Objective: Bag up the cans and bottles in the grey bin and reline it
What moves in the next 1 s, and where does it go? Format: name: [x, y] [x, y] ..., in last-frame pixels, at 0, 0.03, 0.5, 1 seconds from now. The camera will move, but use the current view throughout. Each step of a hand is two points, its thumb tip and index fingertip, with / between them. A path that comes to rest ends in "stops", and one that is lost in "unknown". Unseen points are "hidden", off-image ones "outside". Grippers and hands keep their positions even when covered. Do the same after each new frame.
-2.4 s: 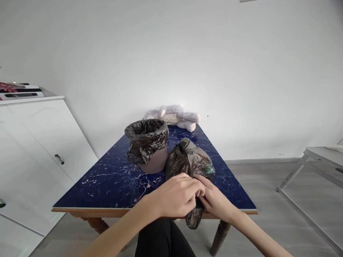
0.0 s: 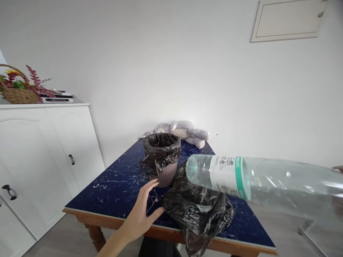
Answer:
black plastic bag: [198, 207] [198, 207] [198, 207] [196, 200]
clear plastic bottle with teal cap: hidden hidden [164, 209] [112, 167]
left hand: [162, 206]/[158, 183] [158, 202]/[157, 184] [166, 221]/[160, 192] [124, 171]/[113, 168]

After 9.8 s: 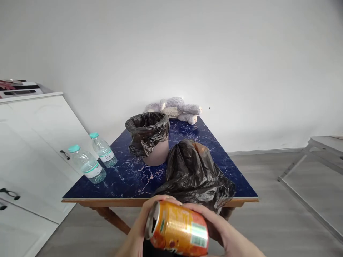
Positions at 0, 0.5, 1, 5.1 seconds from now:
black plastic bag: [195, 175] [197, 182] [198, 180] [202, 199]
orange soda can: [178, 228] [112, 167] [111, 165] [111, 165]
left hand: outside/[165, 203] [120, 164]/[106, 159] [121, 165]/[101, 157] [170, 206]/[177, 196]
right hand: outside/[182, 206] [203, 205]/[194, 195] [220, 204]/[210, 201] [230, 216]/[217, 206]

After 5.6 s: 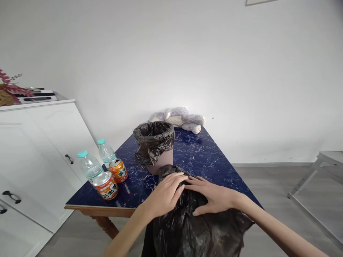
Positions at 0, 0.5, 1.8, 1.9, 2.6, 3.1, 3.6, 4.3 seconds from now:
black plastic bag: [198, 218] [183, 212] [202, 181] [201, 182] [198, 183] [196, 176] [192, 181] [199, 184]
left hand: [184, 189]/[190, 180] [168, 195]/[161, 185] [186, 189]/[184, 176] [178, 190]/[177, 177] [158, 196]/[163, 195] [172, 193]/[176, 177] [167, 205]/[170, 185] [178, 206]/[186, 194]
right hand: [195, 218]/[182, 186] [196, 220]/[185, 195] [190, 205]/[188, 185] [203, 201]/[197, 184] [243, 196]/[228, 184] [185, 173]/[182, 159] [205, 175]/[205, 166] [193, 179]/[186, 178]

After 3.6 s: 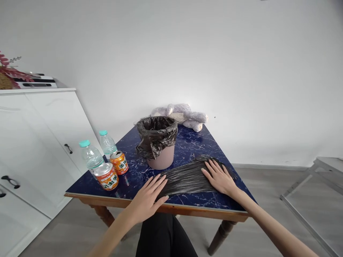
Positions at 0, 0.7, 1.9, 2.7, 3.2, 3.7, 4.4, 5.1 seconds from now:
black plastic bag: [192, 177] [203, 179] [206, 177] [203, 175] [200, 174] [201, 157] [191, 153] [191, 153]
grey bin with black liner: [158, 142] [158, 142] [158, 142] [158, 142] [158, 142] [158, 142] [176, 148] [196, 155]
left hand: [166, 199]/[170, 179] [180, 199]/[189, 188] [189, 188]/[195, 183] [201, 185]/[206, 172] [174, 183]/[178, 173] [174, 182]/[177, 174] [173, 183]/[176, 175] [168, 182]/[171, 184]
right hand: [204, 171]/[204, 163] [195, 174]/[187, 173] [208, 200]/[195, 193] [203, 179]/[199, 170] [195, 188]/[191, 175] [202, 163]/[199, 156] unknown

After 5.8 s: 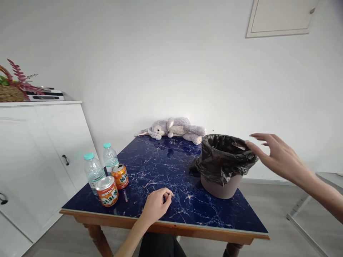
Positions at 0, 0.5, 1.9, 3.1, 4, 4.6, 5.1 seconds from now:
right hand: [248, 144]/[250, 136] [229, 164]/[237, 163] [183, 186]/[186, 170] [183, 187]/[183, 173] stops

